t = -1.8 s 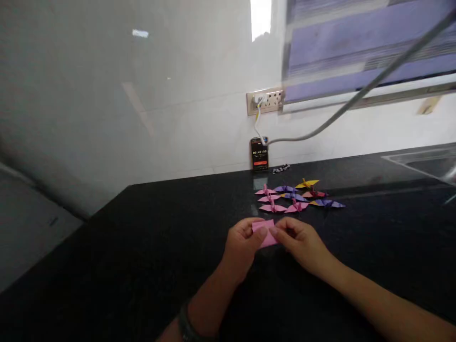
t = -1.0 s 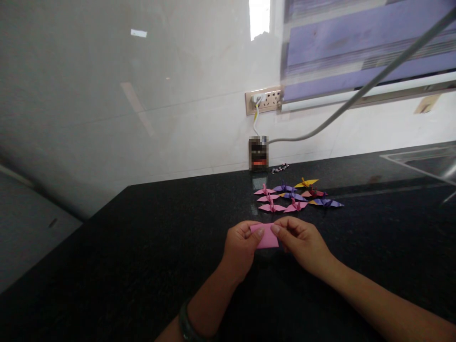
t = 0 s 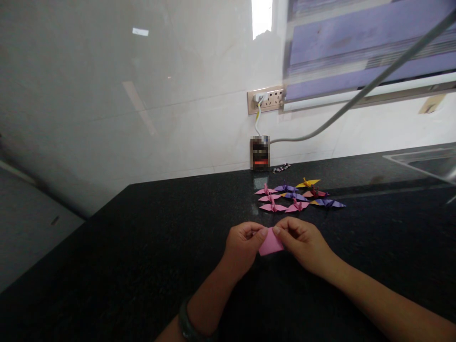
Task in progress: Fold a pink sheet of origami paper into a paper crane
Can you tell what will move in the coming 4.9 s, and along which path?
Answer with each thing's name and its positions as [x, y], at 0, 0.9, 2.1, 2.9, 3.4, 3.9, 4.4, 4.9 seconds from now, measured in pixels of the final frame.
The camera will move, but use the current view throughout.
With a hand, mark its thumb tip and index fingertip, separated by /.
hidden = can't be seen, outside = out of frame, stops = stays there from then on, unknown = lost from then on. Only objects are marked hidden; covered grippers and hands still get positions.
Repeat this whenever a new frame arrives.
pink origami paper sheet: [270, 242] [266, 241] [265, 239] [275, 244] [273, 240] [269, 230] [271, 228] [276, 240]
right hand: [276, 230]/[277, 239] [275, 237]/[277, 246] [272, 236]/[274, 248] [278, 229]/[277, 236] [277, 228]/[283, 242] [280, 223]/[286, 236] [274, 230]/[270, 224] [279, 229]/[279, 238]

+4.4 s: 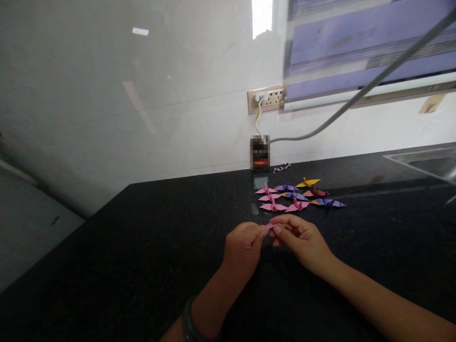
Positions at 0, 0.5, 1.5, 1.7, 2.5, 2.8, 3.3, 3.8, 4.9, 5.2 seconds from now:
pink origami paper sheet: [271, 227] [276, 240] [273, 230] [273, 231] [277, 233] [278, 231] [276, 238] [276, 238] [267, 237] [266, 239]
left hand: [266, 232]/[272, 233] [272, 235]/[274, 241] [268, 233]/[266, 242] [268, 233]/[265, 242] [271, 237]/[268, 246] [271, 232]/[272, 244] [263, 227]/[269, 221] [264, 228]/[270, 224] [268, 234]/[268, 233] [262, 228]/[265, 233]
right hand: [275, 229]/[271, 224] [279, 228]/[279, 237] [284, 218]/[283, 229] [280, 220]/[276, 225] [280, 220]/[282, 230] [281, 218]/[282, 229] [277, 223]/[277, 233] [277, 223]/[276, 233] [276, 226]/[274, 226] [276, 231]/[271, 226]

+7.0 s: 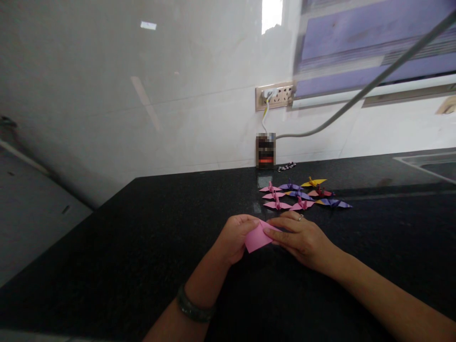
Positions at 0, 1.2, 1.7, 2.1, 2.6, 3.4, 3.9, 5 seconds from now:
pink origami paper sheet: [259, 236] [265, 242] [264, 244] [264, 245] [263, 243] [266, 247] [263, 242] [272, 244]
left hand: [261, 222]/[264, 226] [269, 225]/[266, 231] [270, 228]/[267, 232] [271, 228]/[268, 233] [264, 221]/[267, 235] [270, 230]/[267, 234] [263, 226]/[261, 231] [274, 227]/[273, 238]
right hand: [279, 241]/[264, 231] [274, 231]/[272, 237] [272, 237]/[270, 241] [273, 238]/[271, 240] [273, 239]/[273, 242] [274, 238]/[274, 242] [283, 235]/[282, 242] [277, 226]/[285, 236]

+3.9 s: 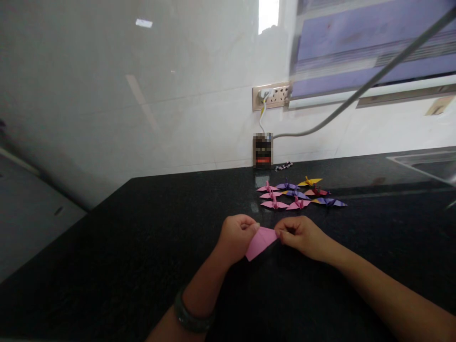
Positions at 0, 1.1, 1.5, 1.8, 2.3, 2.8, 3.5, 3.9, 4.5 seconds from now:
pink origami paper sheet: [261, 241] [270, 244] [268, 247] [268, 249] [272, 248] [274, 251] [272, 253] stops
left hand: [260, 226]/[259, 230] [271, 227]/[271, 238] [273, 231]/[270, 243] [274, 234]/[268, 244] [273, 231]/[272, 241] [274, 234]/[275, 245] [276, 236]/[275, 246] [275, 236]/[273, 245] [276, 238]/[276, 248]
right hand: [280, 234]/[279, 241] [274, 226]/[282, 235] [280, 221]/[272, 227] [280, 221]/[270, 223] [273, 226]/[272, 227] [274, 229]/[273, 234] [275, 226]/[274, 233] [286, 212]/[278, 229] [282, 216]/[286, 237]

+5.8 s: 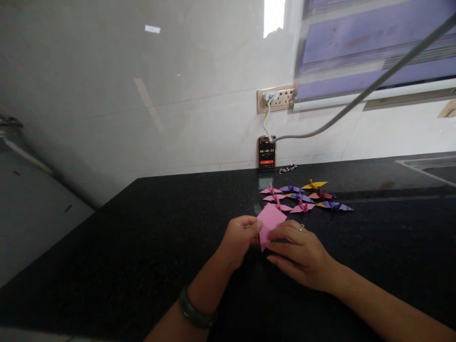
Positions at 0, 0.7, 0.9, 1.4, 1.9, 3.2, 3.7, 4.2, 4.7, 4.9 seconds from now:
pink origami paper sheet: [270, 224] [271, 237] [267, 238] [263, 241] [261, 240] [261, 238] [262, 238] [262, 242] [266, 241] [269, 243]
left hand: [265, 223]/[267, 227] [268, 225]/[273, 228] [266, 226]/[268, 228] [263, 228]/[266, 231] [263, 227]/[266, 230] [263, 228]/[267, 229] [264, 227]/[265, 228] [267, 227]/[265, 230] [268, 228]/[266, 230] [271, 231]/[270, 233]
right hand: [276, 256]/[266, 249] [283, 229]/[272, 219] [284, 235]/[268, 228] [282, 243]/[263, 236] [279, 244]/[263, 238] [281, 244]/[265, 240] [279, 244]/[265, 240] [277, 245]/[263, 240] [275, 234]/[272, 233] [274, 236]/[272, 241]

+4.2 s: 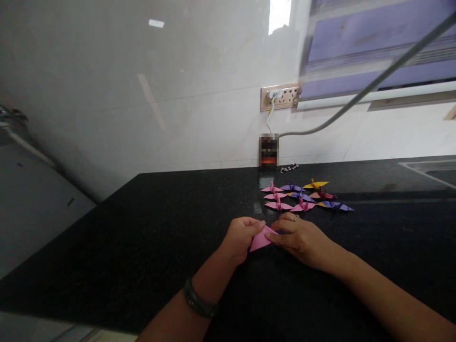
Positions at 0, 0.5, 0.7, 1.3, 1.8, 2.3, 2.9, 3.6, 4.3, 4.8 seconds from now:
pink origami paper sheet: [262, 238] [266, 238] [269, 240] [268, 240] [266, 234] [269, 239] [273, 240] [276, 248] [259, 223] [278, 235]
left hand: [268, 223]/[266, 227] [269, 225]/[266, 227] [272, 228]/[270, 230] [271, 226]/[270, 228] [264, 221]/[262, 226] [270, 224]/[274, 227] [272, 229]/[275, 230] [273, 231]/[275, 237] [251, 211]/[251, 218] [272, 222]/[271, 230]
right hand: [278, 242]/[264, 237] [276, 231]/[272, 230] [274, 233]/[273, 238] [281, 235]/[274, 240] [287, 233]/[284, 239] [278, 231]/[275, 237] [280, 229]/[279, 237] [279, 234]/[279, 241] [289, 219]/[292, 226] [276, 230]/[276, 237]

